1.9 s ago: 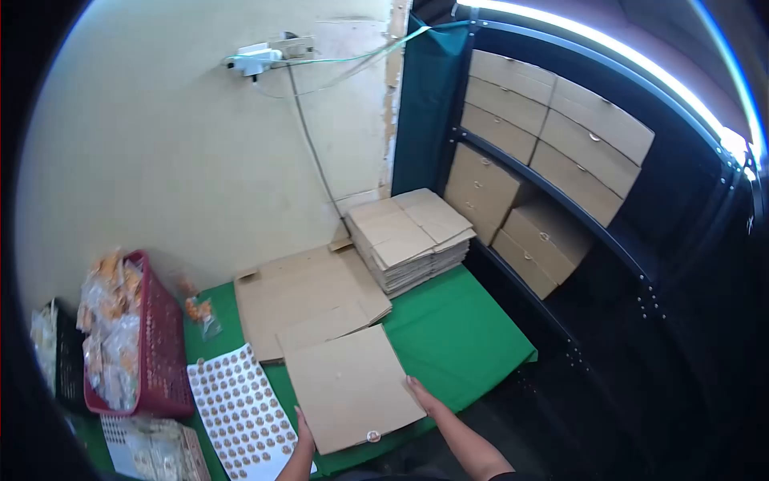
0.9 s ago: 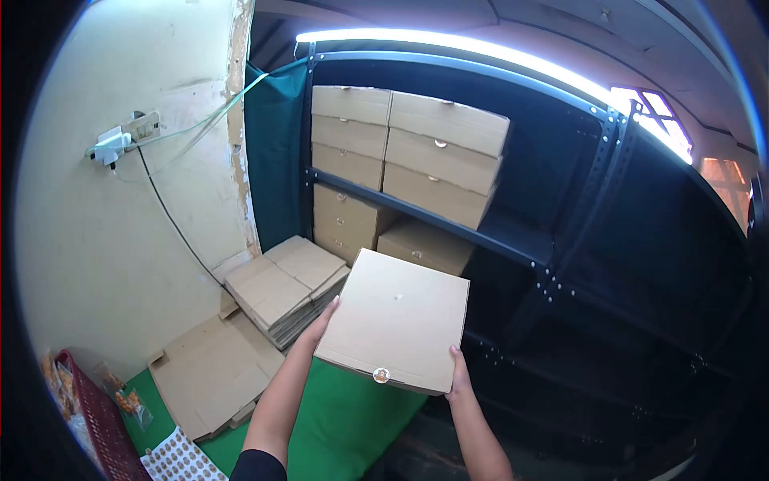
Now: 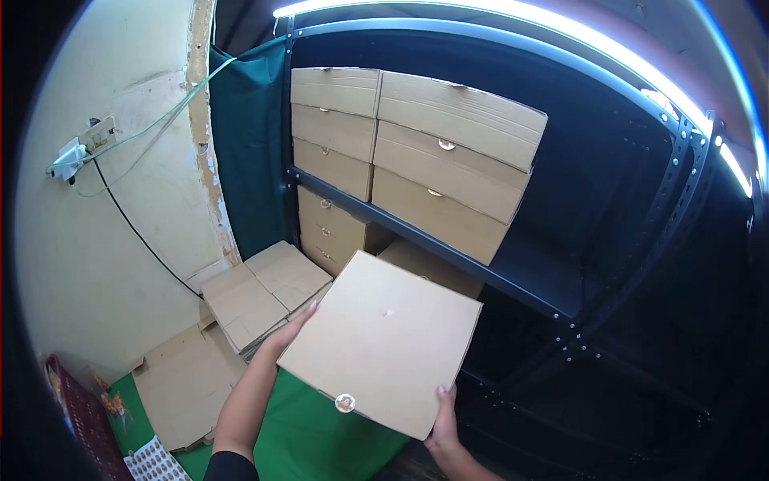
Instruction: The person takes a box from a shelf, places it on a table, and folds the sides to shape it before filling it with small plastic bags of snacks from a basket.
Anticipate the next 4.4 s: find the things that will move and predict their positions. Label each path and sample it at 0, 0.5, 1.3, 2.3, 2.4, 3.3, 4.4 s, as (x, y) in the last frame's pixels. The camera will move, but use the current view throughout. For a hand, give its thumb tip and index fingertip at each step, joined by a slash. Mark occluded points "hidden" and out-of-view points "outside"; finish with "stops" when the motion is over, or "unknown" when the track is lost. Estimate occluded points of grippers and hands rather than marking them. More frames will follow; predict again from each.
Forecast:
closed cardboard box with sticker: (381, 344) (411, 302) (431, 273) (422, 272) (421, 272) (420, 269) (427, 251)
left hand: (317, 304)/(332, 321) (350, 248)/(369, 262) (389, 235)/(376, 230) (383, 233)/(365, 244) (383, 233)/(365, 243) (415, 254)/(384, 235) (292, 393)/(291, 387)
right hand: (442, 389)/(443, 374) (481, 322)/(464, 317) (492, 283)/(486, 278) (483, 287)/(477, 288) (483, 287)/(478, 288) (459, 289)/(480, 284) (336, 401)/(334, 399)

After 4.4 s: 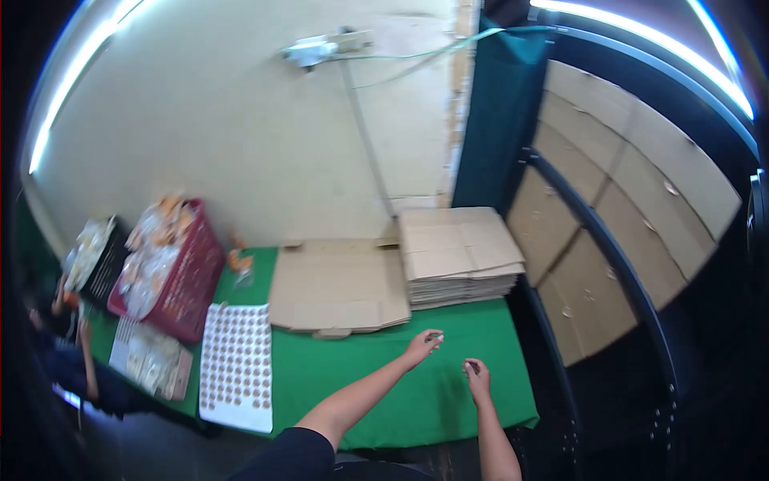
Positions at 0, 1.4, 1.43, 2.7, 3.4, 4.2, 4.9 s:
foldable cardboard box blank: (339, 286) (339, 286) (338, 284) (335, 338) (332, 363) (358, 374) (334, 350)
left hand: (441, 336)/(441, 331) (282, 326)/(280, 322) (282, 325)/(278, 320) (263, 348)/(256, 347) (254, 346)/(250, 337) (293, 337)/(287, 331) (265, 367)/(262, 364)
right hand: (468, 364)/(467, 361) (330, 328)/(336, 300) (332, 327)/(338, 298) (345, 401)/(349, 399) (384, 388)/(392, 382) (359, 417)/(373, 427) (314, 400)/(318, 375)

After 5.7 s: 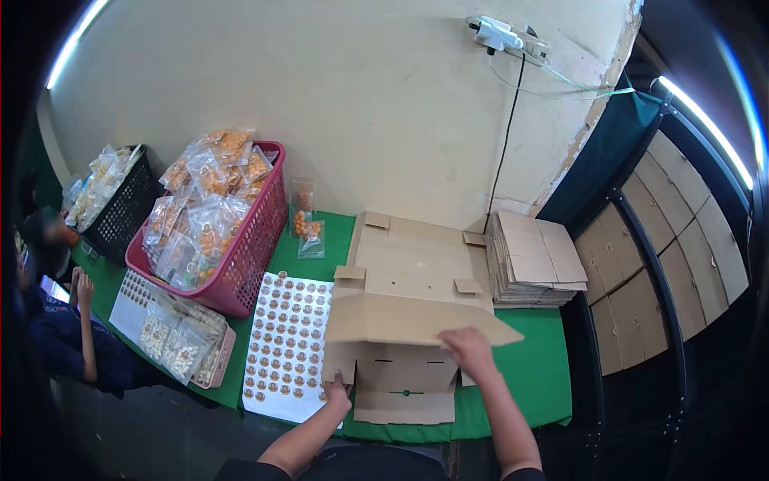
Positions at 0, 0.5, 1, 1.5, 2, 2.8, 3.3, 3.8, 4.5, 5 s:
foldable cardboard box blank: (408, 349) (428, 328) (425, 314) (417, 327) (422, 331) (430, 319) stops
left hand: (337, 372)/(335, 370) (348, 386)/(345, 385) (350, 390)/(348, 389) (351, 390)/(349, 390) (349, 380)/(340, 378) (401, 376)/(373, 345) (382, 367)/(379, 356) (378, 368)/(385, 353) (383, 369)/(381, 356) (383, 368)/(380, 357)
right hand: (443, 349)/(441, 336) (465, 216)/(470, 207) (458, 186)/(461, 169) (456, 335)/(459, 326) (494, 381)/(501, 368) (469, 367)/(487, 342) (458, 370)/(467, 356) (462, 373)/(468, 356) (452, 419)/(446, 393) (452, 425)/(443, 402)

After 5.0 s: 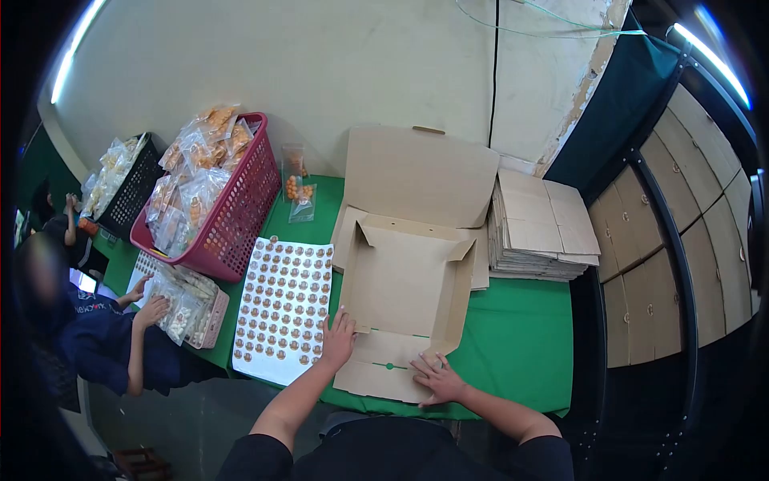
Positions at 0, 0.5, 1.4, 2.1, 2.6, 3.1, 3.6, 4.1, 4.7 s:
foldable cardboard box blank: (404, 286) (406, 285) (404, 286) (403, 284) (402, 283) (402, 285) (402, 274) (402, 271) (409, 268)
left hand: (356, 335)/(352, 323) (356, 335)/(353, 323) (359, 337)/(357, 326) (361, 338)/(356, 327) (362, 337)/(356, 326) (369, 333)/(358, 326) (344, 297)/(359, 307) (357, 323)/(339, 304) (370, 330)/(344, 306)
right hand: (422, 404)/(417, 377) (438, 357)/(431, 350) (429, 350)/(426, 341) (415, 400)/(413, 364) (421, 403)/(418, 373) (431, 360)/(431, 356) (433, 329)/(434, 322) (436, 327)/(444, 319) (443, 313)/(452, 305)

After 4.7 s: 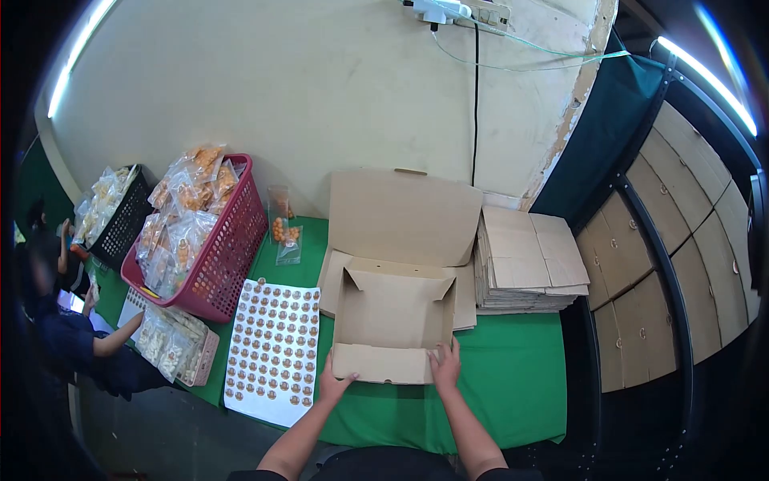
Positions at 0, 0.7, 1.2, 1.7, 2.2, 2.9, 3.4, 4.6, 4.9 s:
foldable cardboard box blank: (394, 313) (394, 318) (391, 345) (392, 357) (392, 359) (391, 356) (392, 355) (389, 378) (388, 374)
left hand: (357, 373)/(331, 350) (348, 371)/(332, 353) (342, 395)/(328, 378) (344, 403)/(323, 389) (335, 352)/(320, 331) (361, 312)/(358, 306) (356, 316)/(349, 300) (356, 331)/(352, 325) (359, 327)/(354, 321)
right hand: (429, 355)/(439, 347) (420, 387)/(432, 378) (419, 414)/(432, 406) (430, 421)/(442, 402) (459, 335)/(463, 315) (436, 315)/(440, 303) (449, 336)/(448, 320) (433, 339)/(436, 334) (432, 338)/(438, 329)

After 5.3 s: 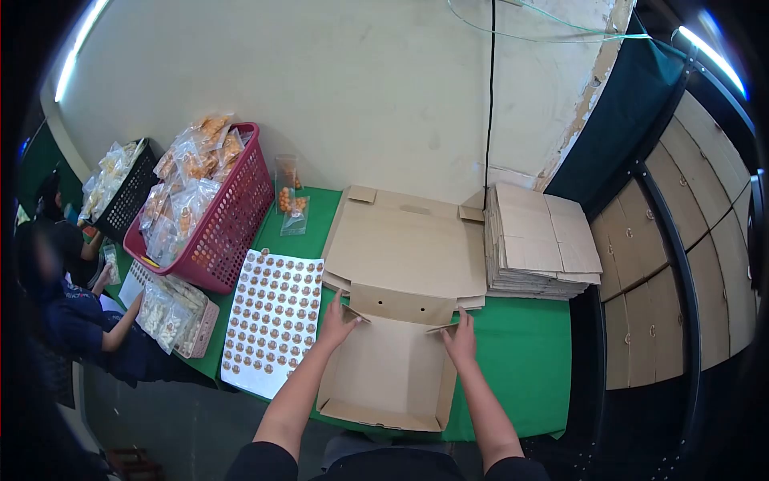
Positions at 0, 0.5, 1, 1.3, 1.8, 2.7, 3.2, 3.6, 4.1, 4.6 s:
foldable cardboard box blank: (390, 361) (392, 353) (392, 356) (390, 359) (393, 360) (404, 344) stops
left hand: (357, 318)/(340, 293) (346, 331)/(342, 319) (351, 339)/(335, 327) (350, 339)/(332, 327) (337, 336)/(322, 324) (184, 209)/(188, 201) (151, 197)/(156, 197) (181, 171)/(177, 171) (164, 158)/(171, 158) (163, 162)/(170, 157)
right hand: (445, 330)/(463, 309) (448, 317)/(461, 313) (450, 324)/(464, 310) (449, 333)/(467, 312) (455, 335)/(473, 310) (285, 246)/(287, 242) (195, 193)/(197, 191) (178, 170)/(182, 167) (162, 153)/(176, 148) (162, 174)/(174, 166)

